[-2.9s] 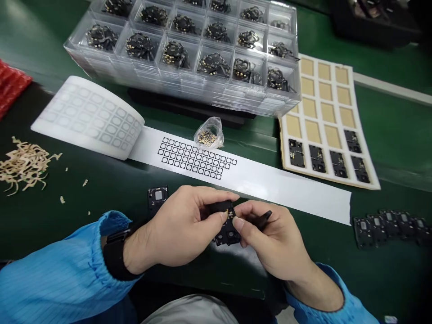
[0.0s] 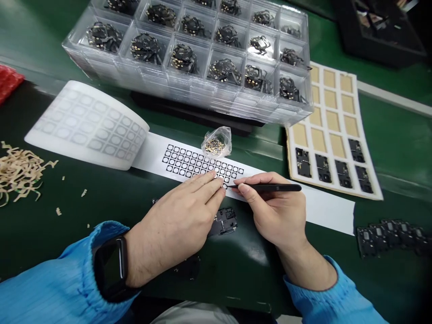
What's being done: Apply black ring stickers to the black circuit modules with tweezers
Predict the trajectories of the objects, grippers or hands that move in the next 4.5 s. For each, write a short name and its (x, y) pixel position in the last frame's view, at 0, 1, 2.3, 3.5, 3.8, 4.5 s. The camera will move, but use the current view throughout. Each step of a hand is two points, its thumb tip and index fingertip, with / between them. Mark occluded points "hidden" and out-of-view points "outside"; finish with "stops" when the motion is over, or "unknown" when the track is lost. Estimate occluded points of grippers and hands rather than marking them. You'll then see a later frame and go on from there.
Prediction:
black tweezers: (266, 187) (268, 200) (266, 200) (266, 200) (266, 201) (265, 233)
black ring sticker: (225, 186) (232, 215) (231, 215) (231, 216) (231, 215) hidden
left hand: (215, 207)/(228, 189) (223, 223)/(224, 212) (220, 224)/(220, 215) (221, 224)/(221, 214) (221, 224)/(221, 214) (210, 229)/(221, 225)
right hand: (241, 185)/(245, 183) (243, 204)/(249, 204) (242, 202)/(248, 205) (241, 202)/(247, 204) (242, 203)/(248, 205) (241, 223)/(244, 225)

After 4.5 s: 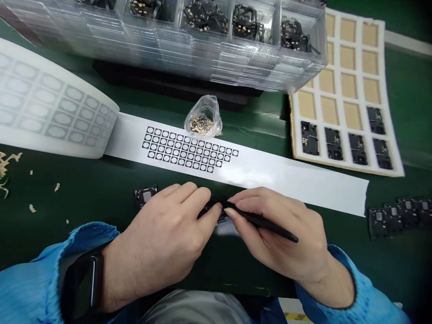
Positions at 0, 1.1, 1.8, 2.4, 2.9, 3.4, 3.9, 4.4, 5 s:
black circuit module: (216, 210) (216, 207) (213, 206) (213, 205) (213, 205) (213, 204) (213, 206) (212, 205) (206, 213)
black tweezers: (261, 221) (289, 208) (268, 198) (254, 198) (256, 196) (272, 207) (249, 247) (251, 252) (275, 247)
left hand: (202, 218)/(214, 214) (208, 216)/(217, 205) (206, 210)/(205, 205) (204, 208)/(204, 204) (204, 207)/(203, 204) (207, 208)/(203, 211) (200, 207)/(200, 216) (203, 206)/(199, 216) (210, 214)/(210, 216)
right hand: (234, 211)/(236, 214) (247, 205)/(249, 199) (234, 205)/(238, 195) (224, 200)/(226, 195) (227, 199)/(229, 193) (236, 209)/(241, 198) (228, 219)/(222, 219) (233, 229)/(222, 223) (236, 224)/(238, 227)

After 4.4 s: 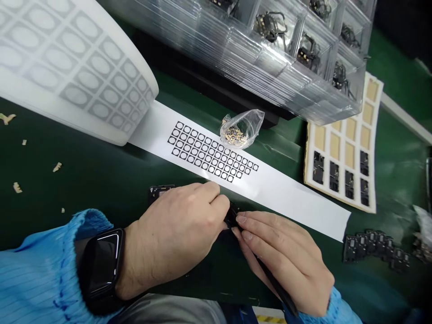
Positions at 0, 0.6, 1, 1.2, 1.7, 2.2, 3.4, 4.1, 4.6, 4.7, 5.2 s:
black circuit module: (231, 216) (229, 225) (238, 224) (237, 227) (237, 227) (237, 227) (231, 215) stops
black tweezers: (268, 269) (297, 269) (282, 297) (289, 303) (292, 224) (289, 222) (284, 205) stops
black ring sticker: hidden (241, 218) (238, 217) (237, 218) (241, 235) (238, 233) (238, 206) stops
left hand: (217, 214)/(215, 224) (231, 226)/(229, 227) (222, 224)/(228, 236) (219, 220)/(224, 231) (226, 234)/(228, 247) (226, 230)/(228, 239) (221, 220)/(225, 205) stops
right hand: (246, 242)/(239, 236) (251, 238)/(265, 245) (251, 254)/(256, 265) (257, 255)/(267, 273) (279, 226)/(280, 216) (271, 225)/(274, 216) (255, 199)/(262, 203) stops

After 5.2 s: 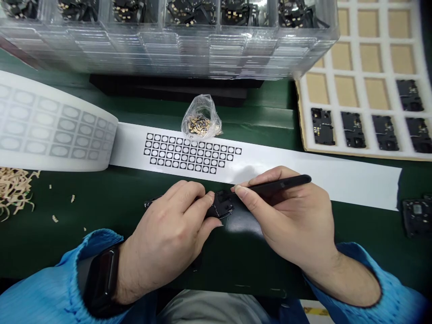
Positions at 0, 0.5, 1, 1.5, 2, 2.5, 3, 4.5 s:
black tweezers: (271, 186) (271, 188) (267, 221) (266, 240) (276, 202) (270, 196) (272, 190) (268, 187)
right hand: (240, 186)/(248, 188) (240, 187)/(248, 190) (235, 212)/(237, 210) (238, 223)/(235, 218) (240, 205)/(250, 195) (237, 199)/(244, 193) (240, 190)/(246, 189) (237, 188)/(242, 188)

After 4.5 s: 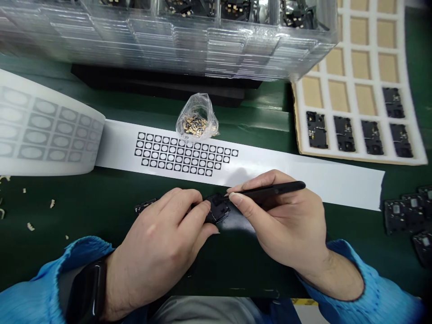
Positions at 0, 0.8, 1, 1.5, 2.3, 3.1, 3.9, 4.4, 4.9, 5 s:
black tweezers: (265, 191) (264, 190) (264, 190) (264, 191) (264, 205) (257, 241) (266, 211) (274, 208) (267, 227) (266, 228)
left hand: (209, 219)/(210, 207) (209, 219)/(209, 206) (210, 220)/(210, 206) (210, 219)/(210, 206) (208, 230)/(216, 207) (212, 222)/(217, 207) (210, 226)/(217, 207) (211, 226)/(217, 208) (201, 230)/(217, 215) (203, 230)/(218, 215)
right hand: (233, 191)/(239, 192) (234, 192)/(239, 192) (232, 192)/(239, 191) (232, 193)/(238, 192) (231, 203)/(238, 198) (234, 226)/(224, 222) (233, 210)/(238, 205) (238, 211)/(244, 203) (235, 218)/(237, 215) (234, 218)/(235, 215)

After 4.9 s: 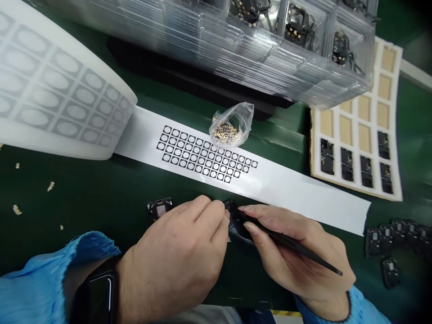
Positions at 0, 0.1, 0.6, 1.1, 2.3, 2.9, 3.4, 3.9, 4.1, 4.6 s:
black tweezers: (289, 242) (288, 244) (288, 232) (290, 243) (286, 220) (282, 223) (298, 212) (295, 209) (294, 209) (293, 215)
left hand: (212, 236)/(228, 223) (213, 236)/(229, 222) (213, 235)/(229, 221) (212, 234)/(231, 219) (210, 224)/(229, 212) (213, 223)/(228, 215) (212, 222)/(228, 214) (208, 225)/(229, 212) (206, 225)/(230, 211) (204, 224)/(230, 212)
right hand: (250, 228)/(260, 226) (249, 228)/(258, 226) (249, 222)/(261, 220) (249, 228)/(260, 226) (247, 214)/(260, 211) (245, 215)/(257, 214) (260, 204)/(272, 203) (260, 204)/(271, 202) (258, 204)/(267, 201) (255, 208)/(265, 206)

